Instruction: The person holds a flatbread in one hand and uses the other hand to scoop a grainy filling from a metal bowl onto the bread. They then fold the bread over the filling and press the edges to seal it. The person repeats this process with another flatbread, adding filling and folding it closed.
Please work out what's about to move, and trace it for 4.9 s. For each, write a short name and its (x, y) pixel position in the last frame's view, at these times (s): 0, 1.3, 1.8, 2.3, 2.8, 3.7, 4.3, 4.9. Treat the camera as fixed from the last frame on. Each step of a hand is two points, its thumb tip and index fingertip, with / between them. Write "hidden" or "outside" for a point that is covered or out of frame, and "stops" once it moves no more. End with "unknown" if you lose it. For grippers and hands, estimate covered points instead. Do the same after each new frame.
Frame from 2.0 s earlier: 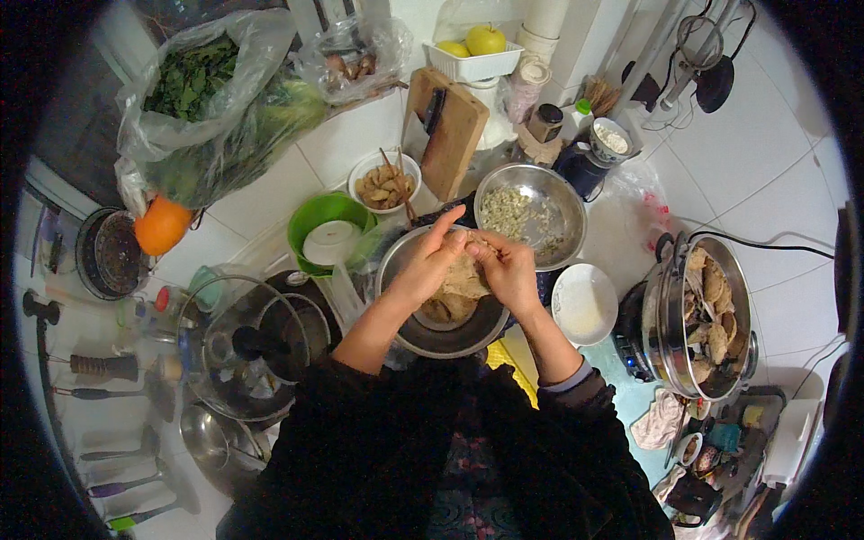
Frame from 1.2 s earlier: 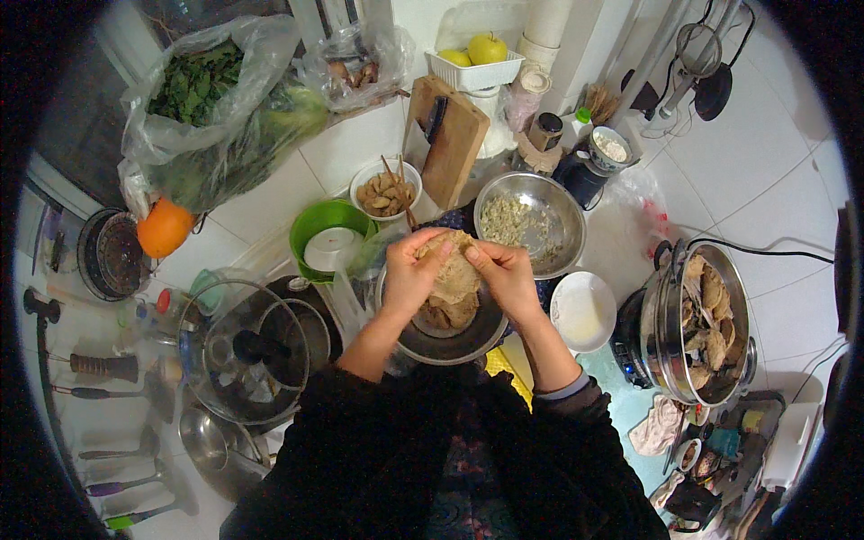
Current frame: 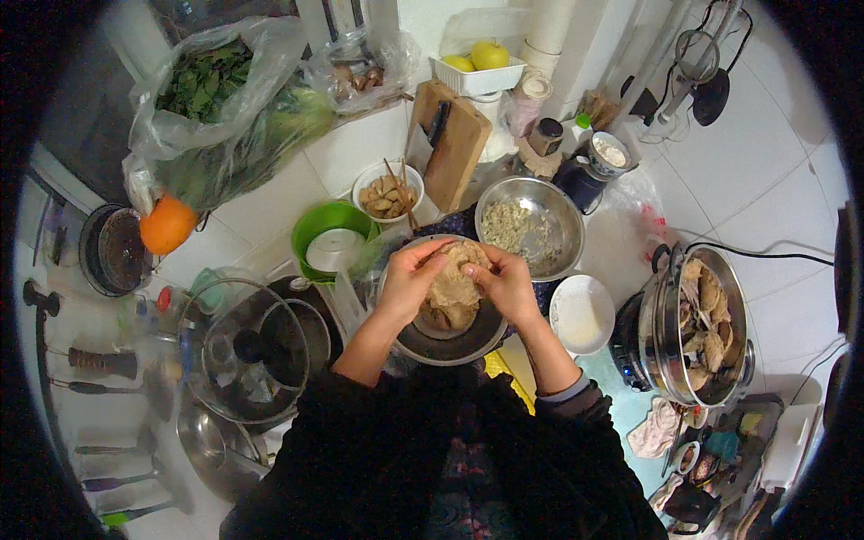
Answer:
round brown flatbread dough: (458, 273) (468, 269) (462, 260) (459, 259) (458, 264) (467, 249) (473, 253) (467, 269)
left hand: (445, 257)/(454, 246) (466, 265)/(470, 234) (465, 261)/(467, 246) (459, 249)/(457, 240) (447, 244)/(454, 235) (459, 257)/(466, 231) (454, 243)/(462, 225) (464, 257)/(468, 233)
right hand: (465, 268)/(465, 253) (484, 252)/(484, 239) (481, 244)/(479, 232) (468, 252)/(470, 245) (473, 249)/(468, 245) (476, 261)/(471, 243) (492, 245)/(481, 240) (487, 254)/(484, 230)

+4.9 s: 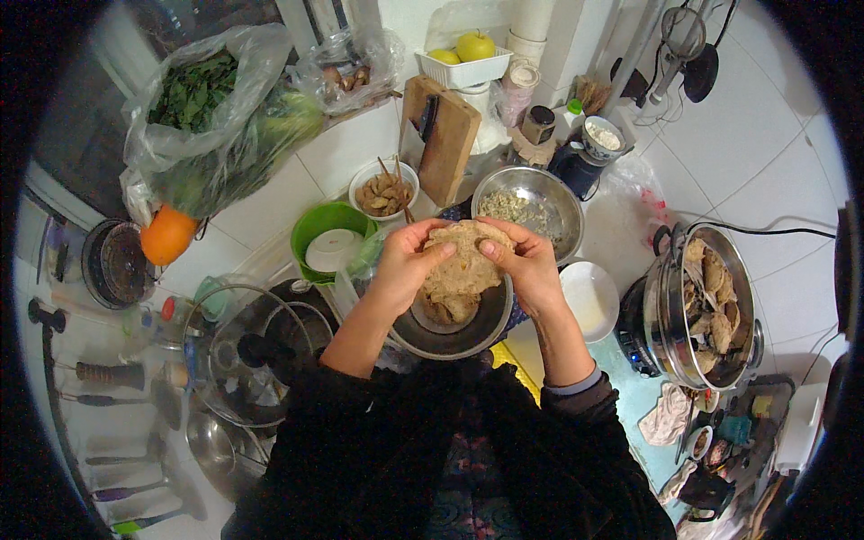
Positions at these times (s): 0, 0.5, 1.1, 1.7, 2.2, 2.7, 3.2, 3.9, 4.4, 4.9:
round brown flatbread dough: (462, 259) (459, 260) (461, 271) (456, 268) (459, 265) (457, 266) (455, 255) (452, 267) (451, 262) (435, 256)
left hand: (457, 247)/(461, 223) (458, 251)/(457, 230) (448, 252)/(464, 229) (452, 246)/(457, 231) (460, 255)/(458, 221) (449, 247)/(455, 237) (441, 236)/(453, 226) (451, 246)/(457, 241) (452, 238)/(453, 226) (415, 216)/(469, 207)
right hand: (480, 242)/(476, 219) (473, 244)/(474, 230) (471, 252)/(470, 231) (463, 256)/(461, 236) (463, 252)/(464, 240) (474, 238)/(467, 230) (483, 232)/(476, 211) (467, 250)/(458, 233) (459, 257)/(458, 230) (446, 246)/(458, 213)

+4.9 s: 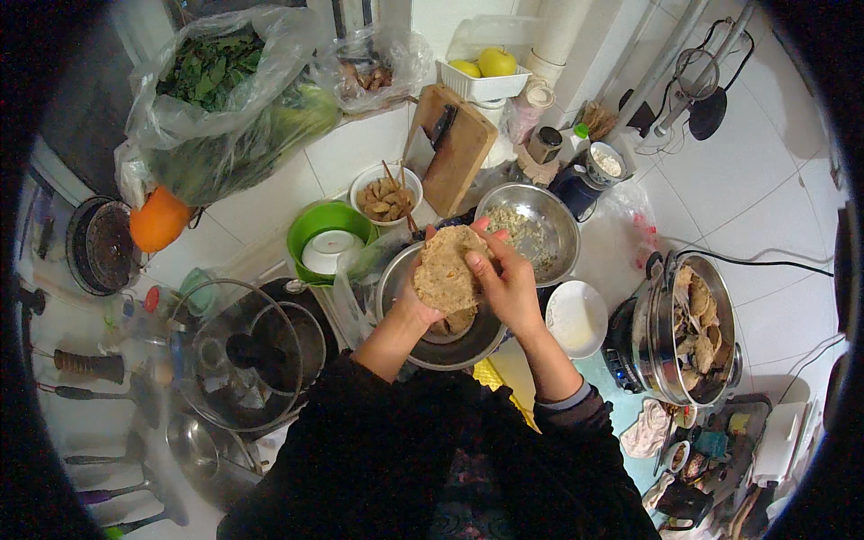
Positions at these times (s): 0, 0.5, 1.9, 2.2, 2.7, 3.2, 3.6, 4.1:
round brown flatbread dough: (450, 269) (440, 290) (452, 266) (444, 275) (463, 260) (460, 266) (464, 279) (455, 268)
left hand: (433, 227)/(486, 222) (415, 239)/(492, 219) (426, 200)/(483, 212) (407, 192)/(474, 206) (412, 213)/(473, 219) (443, 243)/(460, 220) (463, 264)/(480, 244) (464, 273)/(468, 247)
right hand: (465, 260)/(476, 228) (412, 341)/(403, 240) (443, 296)/(446, 216) (449, 284)/(454, 248) (483, 236)/(482, 222) (485, 252)/(484, 233) (486, 265)/(484, 243) (483, 265)/(483, 243)

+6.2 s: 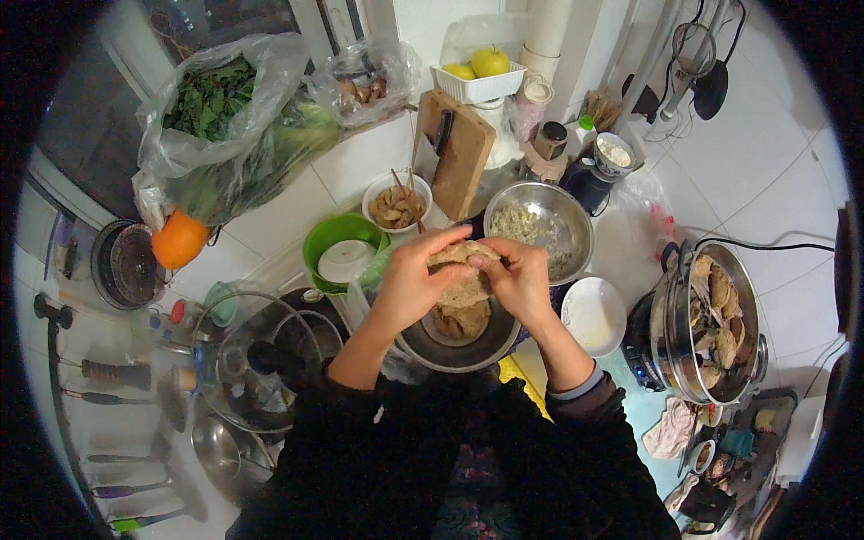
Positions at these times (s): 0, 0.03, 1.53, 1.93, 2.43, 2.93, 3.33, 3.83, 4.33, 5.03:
round brown flatbread dough: (462, 273) (462, 274) (464, 273) (459, 269) (461, 274) (464, 279) (463, 280) (459, 270) (458, 266) (448, 261)
left hand: (463, 263)/(463, 238) (463, 264)/(463, 239) (471, 256)/(470, 248) (458, 257)/(457, 239) (456, 256)/(462, 225) (447, 253)/(451, 243) (467, 274)/(466, 252) (464, 270)/(467, 232) (456, 259)/(457, 232) (445, 252)/(441, 231)

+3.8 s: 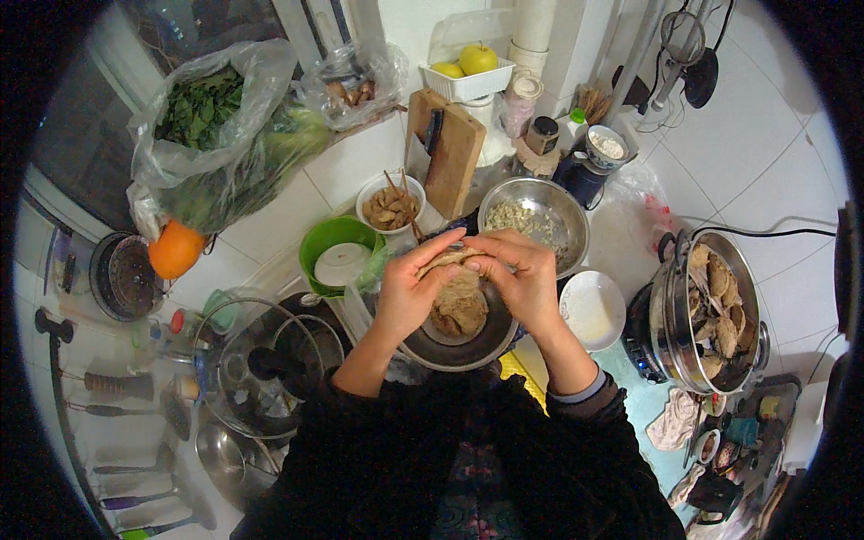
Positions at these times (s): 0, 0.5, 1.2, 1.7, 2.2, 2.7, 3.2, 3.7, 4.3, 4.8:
left hand: (457, 269)/(459, 231) (448, 257)/(449, 230) (438, 251)/(433, 230) (446, 264)/(442, 252) (453, 269)/(453, 250) (457, 274)/(455, 253) (457, 273)/(453, 254) (437, 256)/(441, 234) (432, 255)/(436, 233) (444, 266)/(440, 254)
right hand: (471, 260)/(471, 243) (461, 265)/(460, 250) (458, 263)/(459, 240) (461, 262)/(462, 248) (464, 258)/(463, 247) (466, 261)/(465, 246) (465, 262)/(467, 247) (458, 255)/(457, 239) (454, 263)/(455, 251) (460, 256)/(457, 246)

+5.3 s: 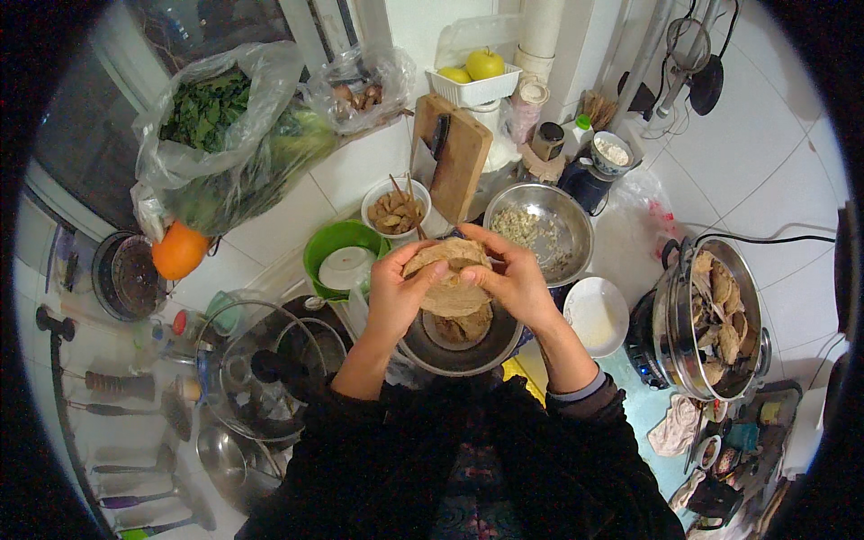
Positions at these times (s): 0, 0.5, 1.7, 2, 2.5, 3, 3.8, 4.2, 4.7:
left hand: (444, 265)/(440, 243) (454, 280)/(448, 260) (453, 276)/(450, 253) (451, 277)/(452, 258) (445, 266)/(449, 243) (453, 269)/(455, 253) (445, 258)/(451, 244) (460, 268)/(459, 245) (443, 264)/(447, 251)
right hand: (464, 266)/(462, 240) (469, 264)/(469, 251) (465, 259)/(462, 255) (465, 264)/(464, 258) (467, 263)/(466, 253) (460, 274)/(458, 261) (465, 271)/(464, 251) (469, 265)/(466, 248) (463, 264)/(461, 253)

